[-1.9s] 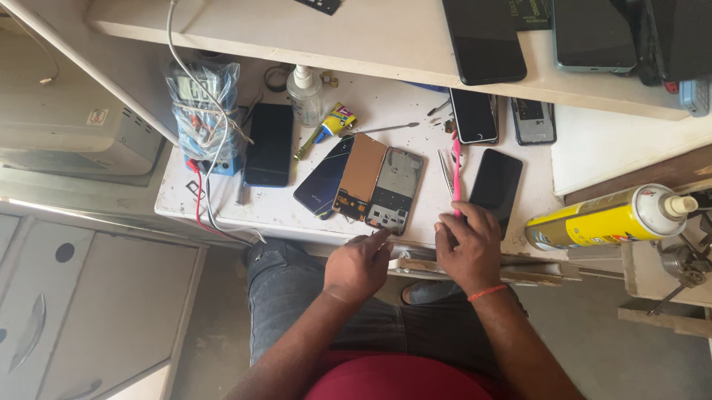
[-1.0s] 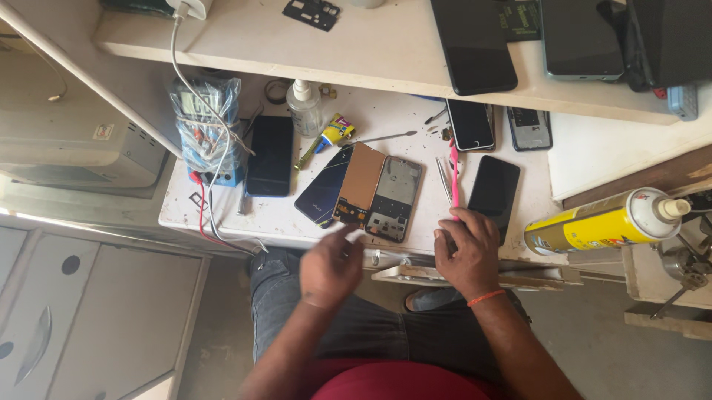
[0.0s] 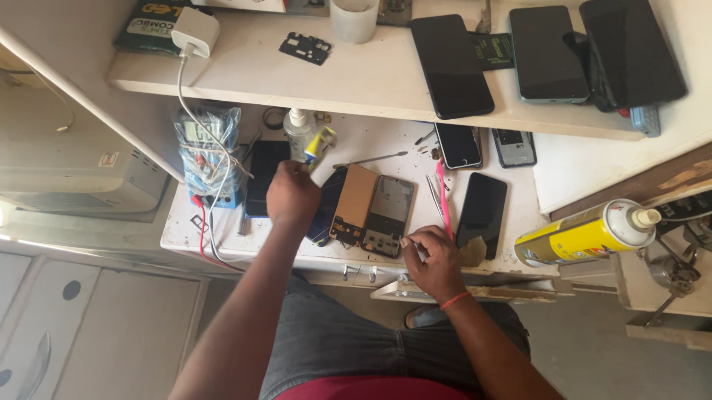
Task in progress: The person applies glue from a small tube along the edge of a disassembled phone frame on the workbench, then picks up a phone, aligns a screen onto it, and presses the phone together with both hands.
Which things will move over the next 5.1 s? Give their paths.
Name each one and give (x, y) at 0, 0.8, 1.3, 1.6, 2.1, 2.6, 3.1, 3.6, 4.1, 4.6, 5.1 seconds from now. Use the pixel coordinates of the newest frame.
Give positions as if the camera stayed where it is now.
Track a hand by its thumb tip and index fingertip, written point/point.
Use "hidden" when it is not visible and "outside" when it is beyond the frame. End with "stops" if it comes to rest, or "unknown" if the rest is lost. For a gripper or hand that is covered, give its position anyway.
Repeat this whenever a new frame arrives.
small yellow glue tube with blue nozzle: (319, 143) (403, 254) (404, 257) (406, 259) (395, 266) (387, 289) (384, 287) (394, 290) (397, 269) (411, 259) (434, 248)
left hand: (304, 166)/(300, 166) (397, 277)/(390, 276) (400, 281)/(390, 284) (401, 285)/(391, 286) (401, 281)/(384, 267) (384, 259)/(391, 279) (379, 268)/(383, 277) (388, 265)/(391, 276) (391, 271)/(390, 249) (394, 274)/(387, 267) (368, 261)/(373, 276)
right hand: (404, 243)/(408, 243) (406, 247)/(414, 234) (411, 252)/(417, 248) (419, 247)/(419, 244) (409, 256)/(408, 245) (401, 270)/(402, 261) (396, 285)/(387, 272) (404, 276)/(402, 270) (403, 270)/(393, 272) (423, 255)/(410, 256) (443, 246)/(435, 245)

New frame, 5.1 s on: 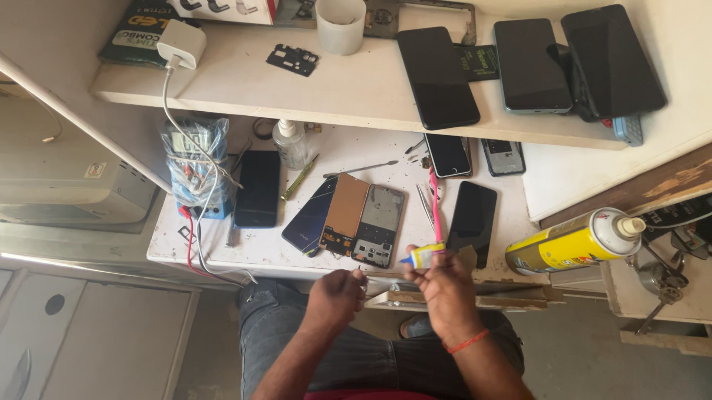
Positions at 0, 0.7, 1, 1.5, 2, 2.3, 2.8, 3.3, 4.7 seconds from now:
small yellow glue tube with blue nozzle: (426, 257) (415, 245) (415, 203) (405, 193) (401, 193) stops
left hand: (360, 271)/(365, 286) (316, 261)/(313, 278) (299, 209)/(288, 228) (309, 214)/(300, 227) (312, 217)/(303, 230) stops
right hand: (435, 255)/(427, 254) (421, 250)/(413, 235) (417, 206)/(416, 194) (408, 196)/(405, 184) (408, 199)/(399, 185) (403, 201)/(395, 183) stops

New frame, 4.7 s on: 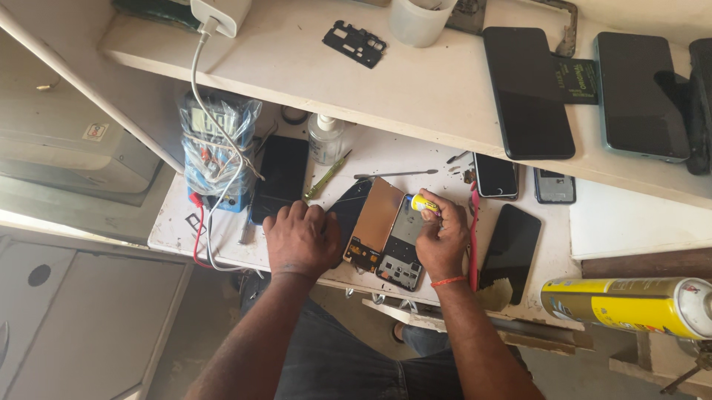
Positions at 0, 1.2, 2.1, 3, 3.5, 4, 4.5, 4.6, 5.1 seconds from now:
small yellow glue tube with blue nozzle: (424, 203) (422, 207) (418, 211) (415, 214) (412, 214) (410, 218) stops
right hand: (429, 211)/(424, 193) (428, 214)/(422, 198) (429, 218)/(419, 201) (428, 222)/(415, 204) (429, 224)/(412, 205) (424, 225)/(409, 210) stops

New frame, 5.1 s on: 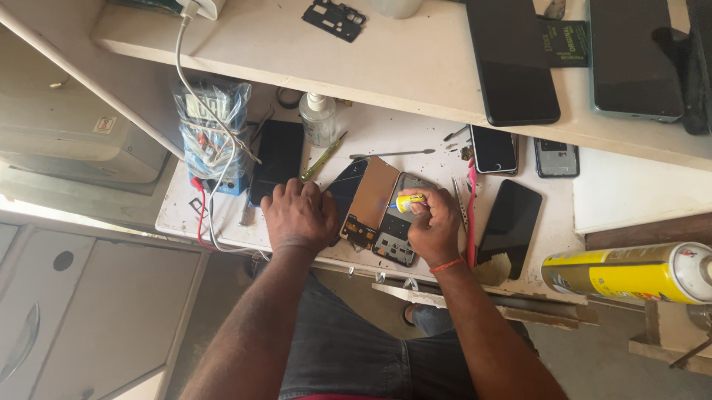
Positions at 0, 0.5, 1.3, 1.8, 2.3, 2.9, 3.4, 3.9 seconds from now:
small yellow glue tube with blue nozzle: (408, 202) (407, 207) (406, 210) (403, 215) (402, 218) (400, 220) (406, 223) (399, 242)
right hand: (422, 207)/(407, 194) (419, 209)/(406, 199) (416, 211)/(404, 202) (413, 217)/(402, 207) (413, 219)/(400, 211) (411, 222)/(398, 212) (413, 221)/(405, 216) (405, 239)/(394, 235)

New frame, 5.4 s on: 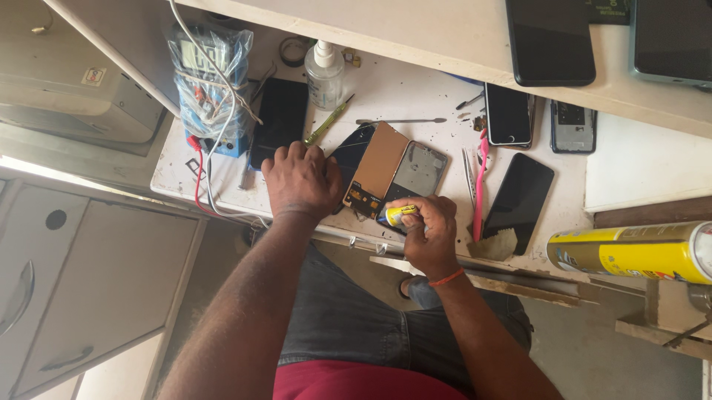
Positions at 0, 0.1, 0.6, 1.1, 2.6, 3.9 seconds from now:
small yellow glue tube with blue nozzle: (399, 213) (400, 213) (401, 213) (402, 214) (411, 216) (419, 220)
right hand: (406, 213)/(394, 207) (407, 214)/(394, 207) (409, 214)/(396, 206) (411, 213)/(399, 208) (422, 216)/(409, 207) (430, 219)/(417, 211)

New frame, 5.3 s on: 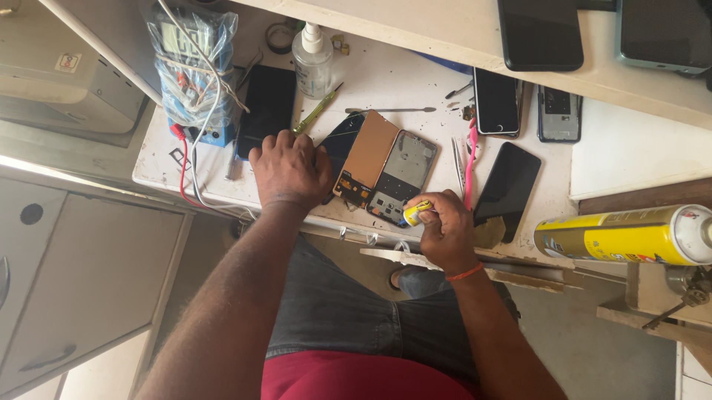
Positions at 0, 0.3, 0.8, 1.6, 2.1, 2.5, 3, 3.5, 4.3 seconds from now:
small yellow glue tube with blue nozzle: (416, 212) (418, 213) (419, 214) (420, 214) (418, 216) (422, 214) (421, 213) (437, 202) (449, 142)
right hand: (426, 208)/(413, 202) (427, 206)/(415, 203) (429, 209)/(416, 204) (431, 211)/(418, 207) (440, 220)/(415, 207) (440, 215)/(418, 205) (438, 213)/(417, 204) (445, 199)/(435, 194) (458, 146)/(452, 131)

